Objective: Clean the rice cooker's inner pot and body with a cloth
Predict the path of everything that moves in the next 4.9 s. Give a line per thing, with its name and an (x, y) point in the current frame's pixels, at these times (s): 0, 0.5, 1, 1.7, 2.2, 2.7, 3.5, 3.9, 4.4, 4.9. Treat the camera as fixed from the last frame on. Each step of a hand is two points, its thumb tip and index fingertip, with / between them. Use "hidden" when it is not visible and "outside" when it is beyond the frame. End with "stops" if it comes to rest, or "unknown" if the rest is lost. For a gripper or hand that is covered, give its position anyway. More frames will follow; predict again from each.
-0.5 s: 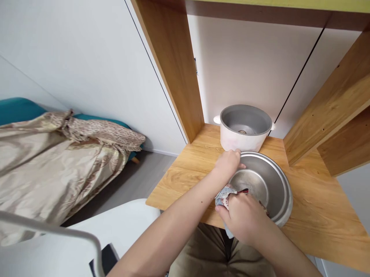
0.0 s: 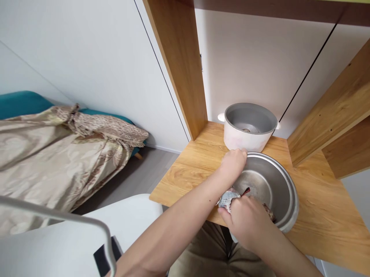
brown checked cloth: (234, 200) (236, 199) (236, 199) (240, 204) (237, 198) (235, 198) (239, 202) (240, 206) (238, 204) (246, 210)
right hand: (223, 207)/(229, 214) (225, 208)/(231, 210) (226, 207)/(233, 214) (235, 213)/(241, 213) (229, 207)/(236, 208) (225, 205)/(232, 212) (233, 211)/(241, 214) (237, 214)/(246, 214) (231, 210)/(240, 212) (240, 224)/(243, 208)

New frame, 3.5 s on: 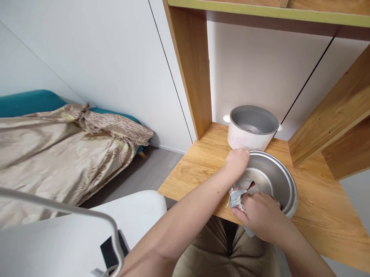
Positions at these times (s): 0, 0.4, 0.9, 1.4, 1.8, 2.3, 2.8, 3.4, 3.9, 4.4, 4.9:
brown checked cloth: (242, 198) (242, 201) (241, 199) (248, 206) (247, 203) (239, 187) (241, 195) (238, 190) (242, 197) (246, 202) (259, 208)
left hand: (245, 157)/(244, 154) (246, 158)/(245, 155) (247, 159)/(246, 155) (246, 158)/(245, 155) (252, 163)/(246, 154) (248, 163)/(243, 152) (237, 161)/(243, 156) (239, 163)/(247, 155) (243, 160)/(246, 151) (261, 217)/(257, 188) (255, 217)/(245, 203)
right hand: (236, 205)/(243, 209) (240, 208)/(248, 209) (234, 205)/(242, 207) (243, 218)/(245, 203) (243, 210)/(246, 206) (229, 190)/(232, 196) (236, 202)/(243, 204) (230, 196)/(234, 201) (240, 204)/(246, 207) (241, 207)/(238, 200) (279, 162)/(276, 157)

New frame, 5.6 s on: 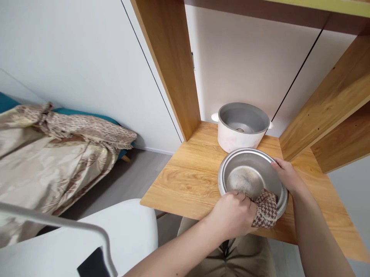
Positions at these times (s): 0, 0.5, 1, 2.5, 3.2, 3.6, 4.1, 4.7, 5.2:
brown checked cloth: (263, 209) (246, 203) (246, 205) (243, 208) (262, 206) (243, 207) (253, 208) (246, 206) (254, 209)
left hand: (256, 224)/(247, 212) (243, 210)/(231, 199) (238, 213)/(230, 201) (237, 218)/(226, 203) (258, 228)/(247, 215) (237, 215)/(227, 203) (246, 222)/(237, 210) (239, 215)/(229, 203) (246, 222)/(237, 211)
right hand: (270, 161)/(266, 164) (270, 163)/(266, 162) (257, 154)/(258, 158) (257, 155)/(261, 160) stops

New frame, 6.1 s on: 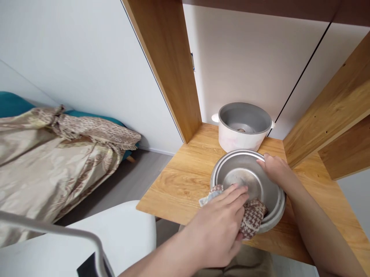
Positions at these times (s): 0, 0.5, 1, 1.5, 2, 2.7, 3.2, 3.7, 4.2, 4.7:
brown checked cloth: (249, 215) (256, 207) (244, 210) (243, 215) (253, 212) (240, 213) (253, 210) (238, 211) (252, 210) (256, 206)
left hand: (246, 235)/(246, 209) (277, 243)/(258, 212) (250, 240)/(237, 214) (246, 248)/(233, 221) (267, 253)/(249, 225) (248, 249)/(231, 217) (276, 247)/(253, 224) (245, 241)/(230, 215) (266, 247)/(248, 221) (277, 241)/(255, 221)

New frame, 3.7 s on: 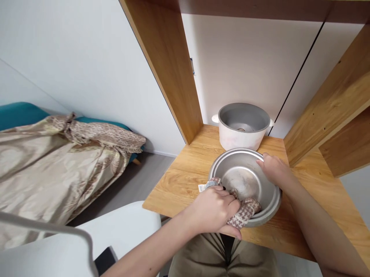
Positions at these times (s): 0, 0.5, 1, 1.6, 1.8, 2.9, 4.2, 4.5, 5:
metal inner pot: (245, 187) (246, 189) (248, 187) (248, 188) (248, 188) (246, 191) (245, 191) (245, 191) (247, 196)
brown checked cloth: (239, 209) (253, 207) (257, 204) (252, 207) (256, 204) (245, 215) (243, 213) (239, 213) (252, 212)
left hand: (246, 237)/(231, 212) (268, 244)/(249, 218) (278, 238)/(256, 218) (271, 241)/(249, 218) (286, 235)/(261, 218) (259, 258)/(237, 223) (254, 251)/(236, 220) (252, 253)/(232, 219) (282, 259)/(251, 228)

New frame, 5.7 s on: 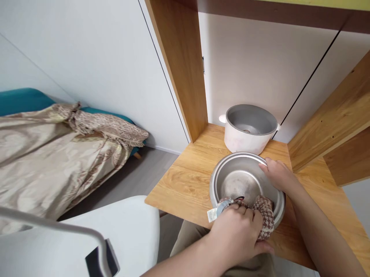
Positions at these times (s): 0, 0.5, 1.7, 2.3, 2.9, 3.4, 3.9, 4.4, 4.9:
brown checked cloth: (255, 212) (246, 215) (240, 213) (252, 213) (256, 207) (243, 213) (240, 210) (236, 213) (237, 213)
left hand: (272, 255)/(251, 224) (261, 261)/(238, 224) (252, 251)/(234, 218) (280, 250)/(252, 226) (281, 242)/(260, 223) (255, 251)/(235, 220) (252, 243)/(232, 218) (244, 245)/(226, 219) (247, 245)/(228, 218)
right hand: (261, 163)/(264, 168) (260, 164)/(263, 167) (261, 163)/(265, 167) (260, 163)/(263, 167) (261, 163)/(264, 168) (262, 163)/(265, 167) (262, 164)/(266, 167) (260, 165)/(260, 160) (261, 161)/(260, 164)

